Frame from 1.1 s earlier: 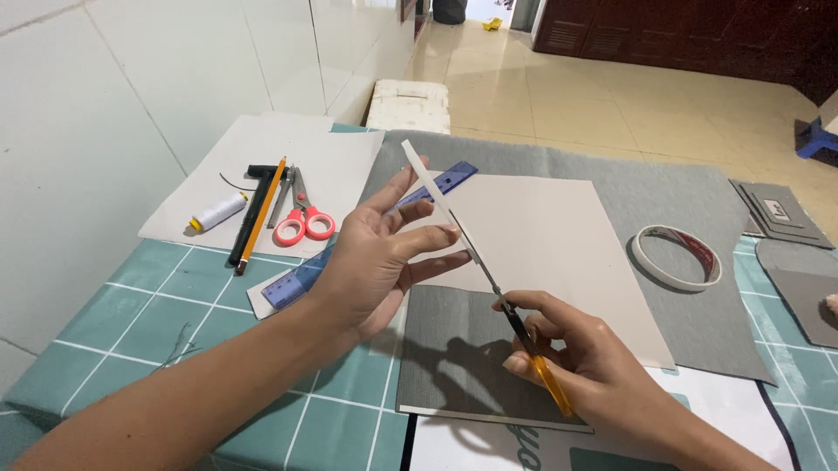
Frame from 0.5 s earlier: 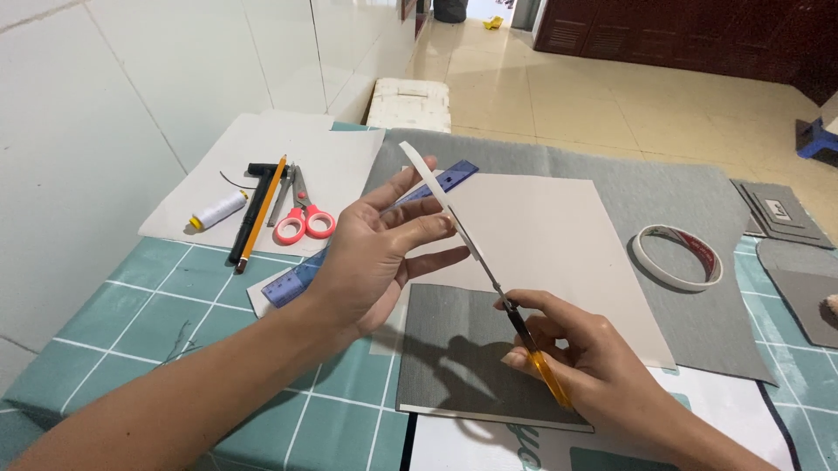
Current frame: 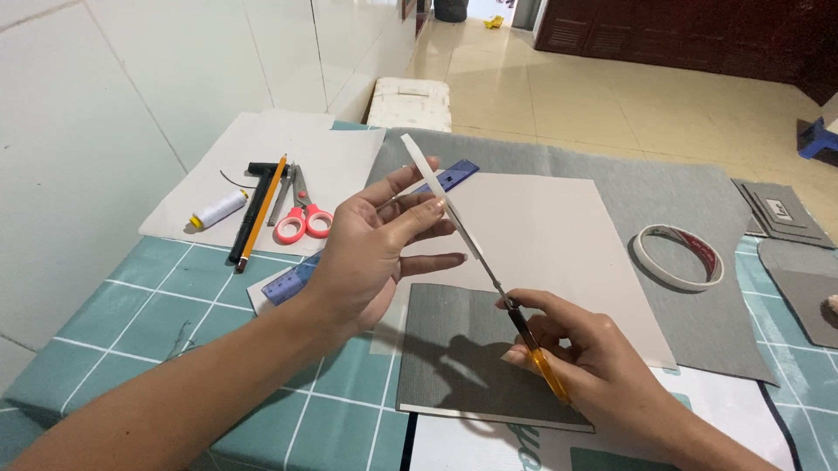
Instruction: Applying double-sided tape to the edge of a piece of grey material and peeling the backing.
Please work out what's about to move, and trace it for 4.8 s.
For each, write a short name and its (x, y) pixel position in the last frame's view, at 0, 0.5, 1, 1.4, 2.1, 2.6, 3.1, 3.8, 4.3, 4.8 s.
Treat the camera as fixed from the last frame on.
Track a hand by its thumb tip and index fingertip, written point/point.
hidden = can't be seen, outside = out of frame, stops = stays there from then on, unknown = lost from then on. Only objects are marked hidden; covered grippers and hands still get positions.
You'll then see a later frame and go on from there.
orange and black scissors: (516, 317) (523, 321) (530, 326) (529, 329) (522, 320) (522, 317) (522, 317) (524, 316) (523, 316) (530, 321)
white double-sided tape strip: (441, 199) (446, 198) (448, 197) (463, 219) (469, 221) (467, 218) (466, 218) (466, 218) (467, 218) (464, 211)
left hand: (440, 203)/(440, 167) (444, 203)/(445, 174) (442, 198)/(444, 166) (461, 226)/(460, 194) (475, 246)/(457, 190) (472, 243)/(453, 186) (472, 243)/(455, 194) (473, 240)/(456, 196) (470, 240)/(455, 197) (453, 203)/(459, 209)
right hand: (511, 349)/(494, 309) (516, 349)/(496, 319) (527, 342)/(501, 322) (526, 347)/(501, 322) (511, 350)/(495, 308) (511, 348)/(500, 304) (516, 350)/(501, 310) (516, 351)/(502, 301) (514, 352)/(503, 297) (522, 343)/(507, 311)

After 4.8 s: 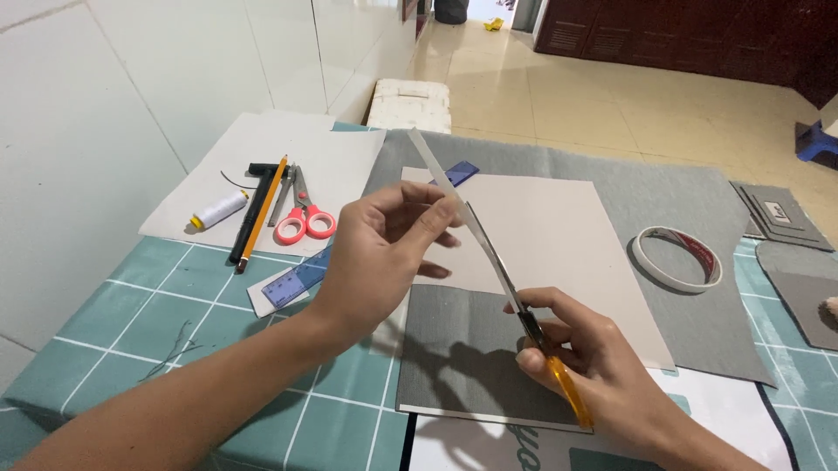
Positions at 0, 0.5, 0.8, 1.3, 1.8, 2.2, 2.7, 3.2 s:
orange and black scissors: (529, 322) (533, 332) (531, 332) (530, 335) (532, 334) (531, 334) (531, 345) (525, 336)
white double-sided tape strip: (463, 212) (455, 203) (447, 198) (456, 215) (459, 218) (460, 223) (459, 217) (456, 215)
left hand: (453, 204)/(459, 210) (453, 207)/(447, 195) (452, 207)/(440, 199) (463, 226)/(449, 219) (464, 235)/(452, 221) (461, 234)/(447, 221) (470, 236)/(457, 226) (466, 231)/(457, 221)
right hand: (521, 344)/(507, 312) (528, 349)/(505, 324) (522, 354)/(502, 326) (520, 356)/(499, 326) (520, 356)/(498, 323) (527, 356)/(499, 328) (534, 371)/(495, 330) (514, 368)/(502, 325)

